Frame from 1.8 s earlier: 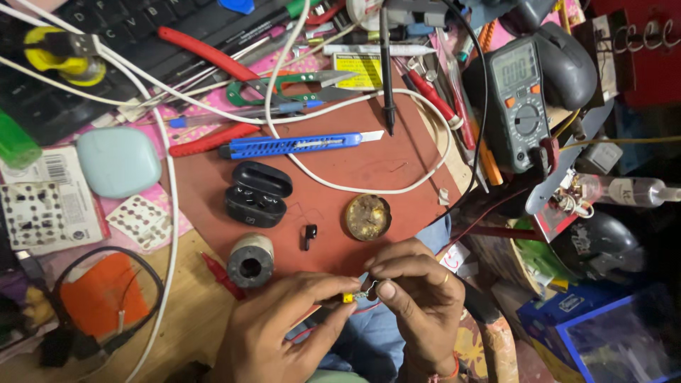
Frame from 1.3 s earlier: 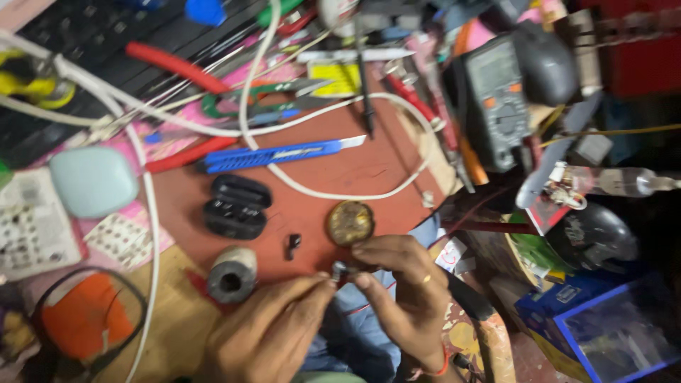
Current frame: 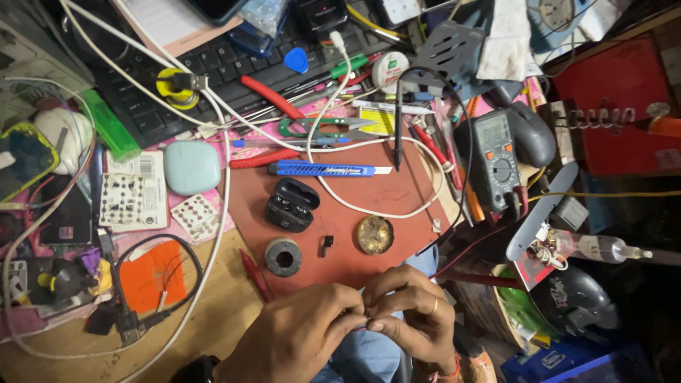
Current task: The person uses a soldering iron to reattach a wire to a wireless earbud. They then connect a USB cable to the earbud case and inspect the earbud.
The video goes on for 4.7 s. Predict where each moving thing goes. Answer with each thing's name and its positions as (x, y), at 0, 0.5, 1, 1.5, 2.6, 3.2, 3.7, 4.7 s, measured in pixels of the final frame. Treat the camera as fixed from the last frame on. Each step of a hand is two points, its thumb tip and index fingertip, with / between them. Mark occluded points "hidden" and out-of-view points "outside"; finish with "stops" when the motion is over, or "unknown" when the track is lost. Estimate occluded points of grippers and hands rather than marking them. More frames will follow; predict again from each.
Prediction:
earbud circuit board with yellow battery and speaker: hidden hidden (349, 273) (346, 259) (338, 259) stops
black earbud case with small square logo: (292, 205) (292, 205) (292, 205) (292, 205) (292, 205) (292, 205) (292, 205) (311, 215)
glossy black earbud case with white lettering: (321, 14) (321, 14) (321, 14) (326, 19) (265, 183) (255, 176) (192, 66) (315, 111)
white USB cable: (383, 215) (383, 215) (383, 215) (383, 215) (340, 226) (420, 224) (437, 226) (514, 290)
left hand: (361, 322)/(354, 300) (351, 303)/(351, 287) (342, 300)/(341, 286) (333, 291)/(340, 267) (281, 219)/(268, 185) (265, 211)/(227, 141) (198, 81)/(182, 55) (280, 217)/(335, 205)
right hand: (368, 326)/(376, 311) (361, 304)/(370, 293) (359, 106)/(362, 78) (332, 49)/outside (272, 180)/(255, 147) (286, 214)/(285, 169) (287, 135)/(277, 95) outside

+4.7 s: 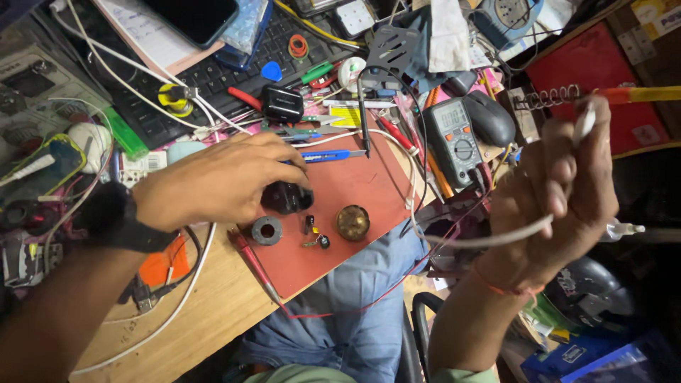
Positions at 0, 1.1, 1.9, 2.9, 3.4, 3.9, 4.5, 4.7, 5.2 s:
black earbud case with small square logo: (287, 195) (340, 260) (350, 267) (363, 273) (365, 277) (355, 266) (379, 196) stops
white USB cable: (468, 244) (414, 214) (422, 211) (421, 208) (421, 206) (421, 202) (415, 172) (415, 173) (417, 183)
left hand: (261, 198)/(307, 184) (332, 275)/(348, 237) (348, 303)/(359, 249) (359, 271)/(373, 240) (364, 276)/(373, 246) (347, 257)/(342, 225) (305, 251)/(304, 234) (311, 254)/(301, 238) (315, 250)/(314, 237)
right hand: (598, 144)/(579, 121) (391, 284)/(392, 266) (381, 288)/(382, 271) (387, 299)/(390, 287) (382, 301)/(396, 264) (368, 292)/(375, 261) (385, 218)/(400, 191) (386, 222)/(405, 189) (349, 262)/(361, 230)

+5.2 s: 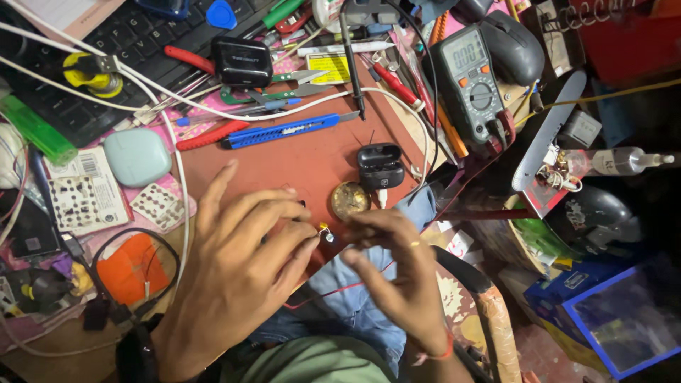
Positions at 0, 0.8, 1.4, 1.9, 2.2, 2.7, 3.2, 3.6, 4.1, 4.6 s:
earbud circuit board with yellow battery and speaker: (326, 232) (335, 257) (349, 241) (356, 242) (354, 241) (357, 240) (341, 251) (336, 249) (334, 253) (325, 252)
black earbud shell: (301, 204) (301, 204) hidden hidden hidden hidden (330, 259) (328, 255) stops
left hand: (310, 242)/(307, 228) (317, 271)/(322, 249) (297, 225)/(302, 198) (316, 247)/(329, 220) (328, 256)/(339, 226) (327, 257)/(347, 231) (315, 260)/(335, 222) (316, 257)/(327, 225) (321, 260)/(324, 236) (317, 260)/(319, 240)
right hand: (352, 246)/(363, 209) (343, 269)/(345, 240) (358, 245)/(357, 220) (363, 243)/(361, 217) (357, 240)/(360, 219) (352, 242)/(362, 224) (347, 253)/(351, 233) (335, 265)/(340, 235) (339, 260)/(345, 243) (334, 267)/(339, 252)

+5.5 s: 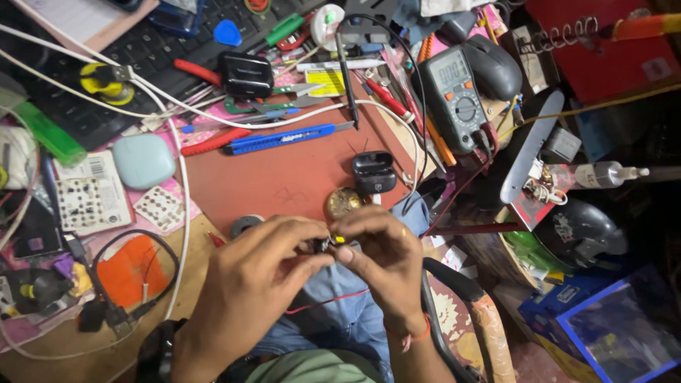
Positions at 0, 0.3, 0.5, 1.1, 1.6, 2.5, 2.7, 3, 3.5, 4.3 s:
earbud circuit board with yellow battery and speaker: (336, 242) (332, 232) (334, 235) (347, 250) (348, 253) (345, 259) (351, 256) stops
black earbud shell: (321, 245) (318, 233) (322, 238) (340, 250) (339, 253) (351, 252) stops
left hand: (327, 260)/(318, 230) (318, 248)/(318, 222) (320, 252)/(324, 222) (324, 262)/(331, 241) (325, 263)/(325, 245) (338, 269)/(335, 253) (340, 270)/(339, 252) (333, 264)/(340, 243) (324, 270)/(334, 259) (329, 262)/(326, 243)
right hand: (338, 253)/(345, 233) (337, 243)/(343, 227) (342, 249)/(347, 235) (349, 262)/(364, 232) (342, 265)/(350, 244) (350, 269)/(364, 247) stops

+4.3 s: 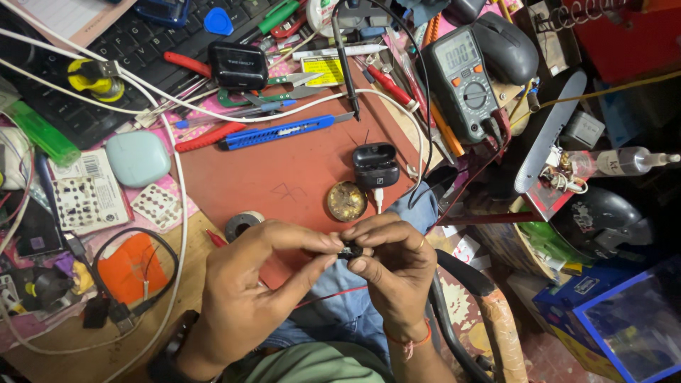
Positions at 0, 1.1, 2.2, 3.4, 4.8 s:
black earbud shell: (351, 252) (348, 256) (344, 235) (354, 248) (352, 257)
left hand: (327, 260)/(323, 241) (321, 264)/(323, 246) (319, 254)/(332, 237) (329, 260)/(336, 252) (337, 264)/(334, 244)
right hand: (351, 263)/(367, 242) (350, 267)/(356, 247) (350, 247)/(356, 228) (355, 259)/(367, 242) (357, 264)/(362, 252)

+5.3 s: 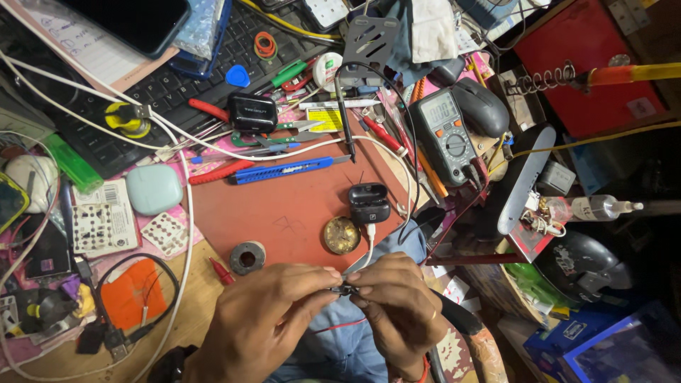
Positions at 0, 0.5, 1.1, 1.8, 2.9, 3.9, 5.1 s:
earbud circuit board with yellow battery and speaker: (340, 289) hidden hidden (341, 281) (331, 280) (335, 290) (334, 289)
black earbud shell: (347, 288) (345, 286) (344, 282) (341, 278) (332, 274) (338, 284) (341, 276)
left hand: (333, 295)/(328, 276) (335, 292)/(327, 273) (335, 292)/(322, 269) (330, 292)/(314, 269) (326, 286)/(309, 268) (333, 301)/(309, 289) (326, 295)/(299, 278)
right hand: (346, 295)/(364, 288) (342, 302)/(350, 287) (346, 289)/(356, 274) (346, 278)/(364, 272) (351, 287)/(342, 269) (353, 295)/(348, 284) (352, 299)/(345, 286)

